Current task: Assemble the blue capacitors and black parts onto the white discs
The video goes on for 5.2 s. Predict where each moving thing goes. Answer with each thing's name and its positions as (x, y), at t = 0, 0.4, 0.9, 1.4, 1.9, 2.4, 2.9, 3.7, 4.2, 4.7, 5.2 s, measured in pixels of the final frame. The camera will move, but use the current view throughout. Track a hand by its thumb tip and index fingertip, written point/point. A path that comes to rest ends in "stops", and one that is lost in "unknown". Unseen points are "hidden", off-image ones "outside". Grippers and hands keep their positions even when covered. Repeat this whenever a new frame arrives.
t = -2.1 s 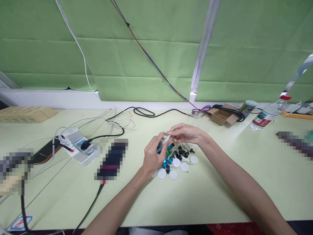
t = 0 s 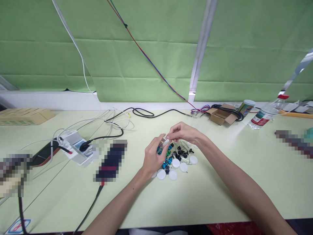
small clear plastic jar: (162, 144) (152, 139) stops
left hand: (167, 145)/(166, 136) (159, 136)/(155, 131) (160, 137)/(155, 133) stops
right hand: (167, 139)/(170, 139) (167, 134)/(168, 136) (172, 141)/(168, 143) (174, 146)/(170, 150) (175, 145)/(171, 148) (174, 145)/(171, 147) (172, 142)/(168, 143) (170, 142)/(164, 138) (173, 143)/(171, 146) (172, 143)/(170, 146) (173, 132)/(171, 134)

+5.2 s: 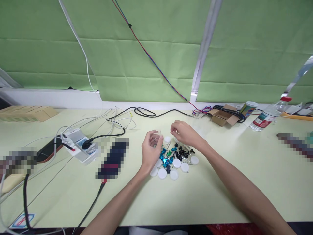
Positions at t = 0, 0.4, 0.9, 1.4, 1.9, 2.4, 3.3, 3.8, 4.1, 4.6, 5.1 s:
small clear plastic jar: (155, 139) (161, 143) (161, 144) (161, 144) (160, 143) (157, 142) (160, 144) (161, 144) (160, 143) stops
small capacitor with wire leads: (175, 136) (169, 132) (165, 137) (162, 141) (161, 141) hidden hidden hidden hidden hidden hidden
white round lid: (167, 140) hidden hidden hidden hidden hidden hidden hidden (167, 136) (170, 125) (169, 130)
left hand: (163, 137)/(159, 133) (168, 141)/(165, 135) (168, 142)/(164, 135) (167, 144)/(163, 136) (166, 142)/(161, 135) (164, 140)/(158, 133) (166, 142)/(161, 134) (167, 142)/(162, 135) (166, 142)/(162, 135) (165, 141)/(162, 131) (167, 142)/(164, 133)
right hand: (174, 131)/(173, 134) (173, 121)/(173, 123) (167, 128)/(167, 130) (164, 134)/(164, 135) (164, 131)/(165, 135) (164, 142)/(161, 138) (167, 142)/(164, 144) (169, 142)/(166, 144) (169, 138)/(164, 135) (169, 124)/(168, 126) (166, 127)/(169, 133)

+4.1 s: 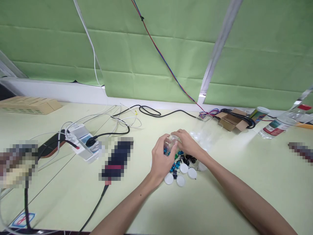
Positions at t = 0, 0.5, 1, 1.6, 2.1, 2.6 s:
white round lid: (174, 137) (180, 127) (179, 133) (177, 135) stops
right hand: (176, 140)/(170, 136) (181, 126)/(178, 128) (178, 130)/(179, 136) (177, 132)/(176, 135) (173, 140)/(174, 138) (174, 140)/(176, 140)

